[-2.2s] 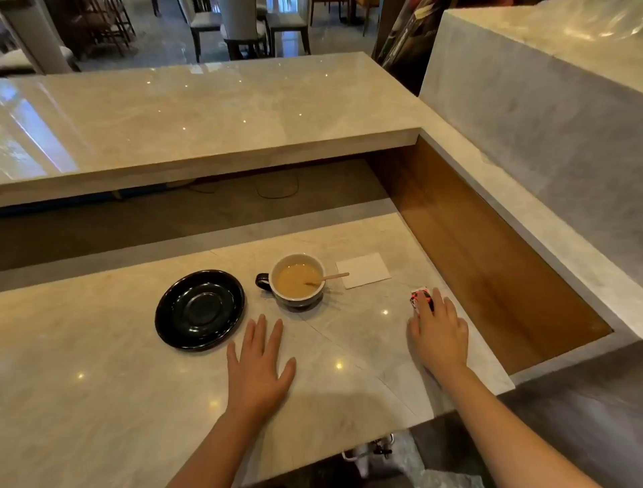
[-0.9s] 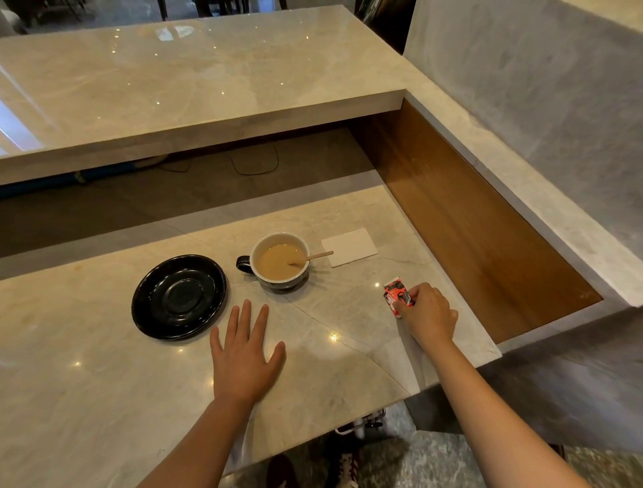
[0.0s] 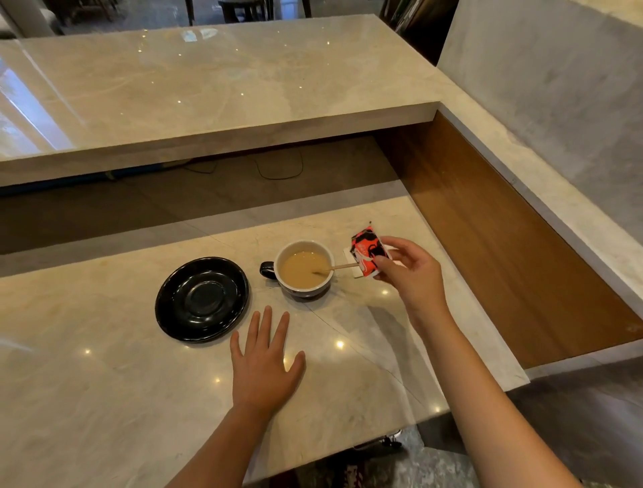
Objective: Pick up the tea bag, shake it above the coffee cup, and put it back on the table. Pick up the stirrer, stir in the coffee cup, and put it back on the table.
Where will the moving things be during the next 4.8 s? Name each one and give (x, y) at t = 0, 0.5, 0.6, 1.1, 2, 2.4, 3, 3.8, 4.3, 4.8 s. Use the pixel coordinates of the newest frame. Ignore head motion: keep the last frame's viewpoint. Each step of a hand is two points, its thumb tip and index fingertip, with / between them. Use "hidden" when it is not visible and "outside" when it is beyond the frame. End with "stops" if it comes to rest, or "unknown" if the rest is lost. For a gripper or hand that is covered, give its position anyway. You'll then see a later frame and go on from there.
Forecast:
red and black tea bag packet: (369, 251) (330, 241) (328, 242) (355, 226) (444, 284) (436, 291) stops
right hand: (374, 258)/(377, 239) (340, 239)/(332, 221) (338, 241)/(329, 223) (361, 233)/(365, 221) (449, 292)/(454, 282) (445, 294)/(451, 290) (423, 314)/(425, 293) (352, 265)/(363, 251) (345, 258)/(343, 255) (337, 251)/(333, 251)

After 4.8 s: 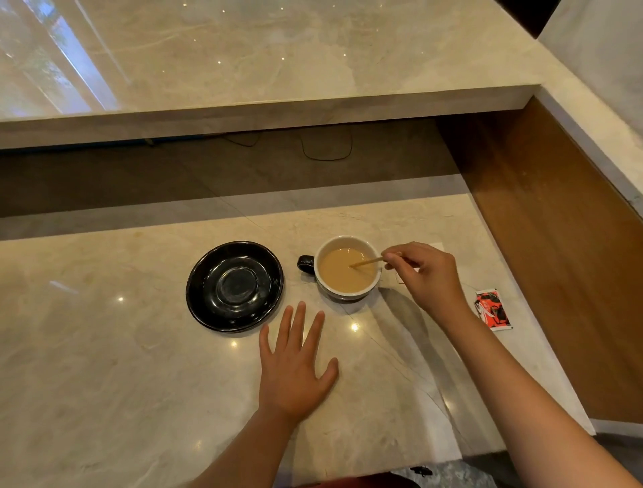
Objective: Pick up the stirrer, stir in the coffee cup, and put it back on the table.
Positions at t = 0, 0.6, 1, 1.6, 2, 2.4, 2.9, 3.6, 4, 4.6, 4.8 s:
wooden stirrer: (377, 260) (355, 261) (389, 256) (358, 258) (383, 262) (356, 271) (388, 263) (368, 261) (384, 273) (392, 274) (408, 274)
right hand: (388, 256)/(384, 255) (367, 258)/(360, 257) (403, 249)/(395, 250) (367, 255)/(362, 252) (387, 257)/(385, 258) (367, 268)/(360, 268) (395, 258)/(392, 259) (378, 262)/(374, 261) (389, 267)/(386, 269) (411, 269)/(404, 273) (435, 270)/(425, 276)

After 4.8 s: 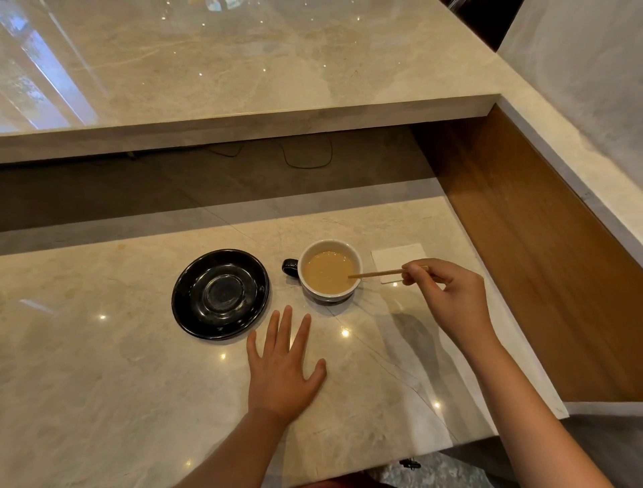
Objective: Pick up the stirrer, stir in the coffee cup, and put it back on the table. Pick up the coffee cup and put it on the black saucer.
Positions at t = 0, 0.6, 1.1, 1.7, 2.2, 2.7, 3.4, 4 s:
wooden stirrer: (388, 273) (437, 258) (417, 275) (410, 282) stops
black and white coffee cup: (330, 271) (330, 271) (330, 271) (330, 271) (330, 271) (330, 271) (318, 272) (212, 274)
left hand: (321, 356)/(305, 311) (322, 356)/(307, 312) (323, 356)/(306, 312) (323, 357)/(307, 311) (323, 355)/(307, 312) (321, 354)/(305, 311) (319, 361)/(303, 315) (303, 375)/(294, 326)
right hand: (411, 267)/(403, 273) (450, 264)/(446, 255) (434, 306)/(427, 286) (426, 330)/(421, 308) (400, 281)/(390, 270) (322, 305)/(315, 237) (310, 305)/(300, 243) (208, 307)/(197, 243)

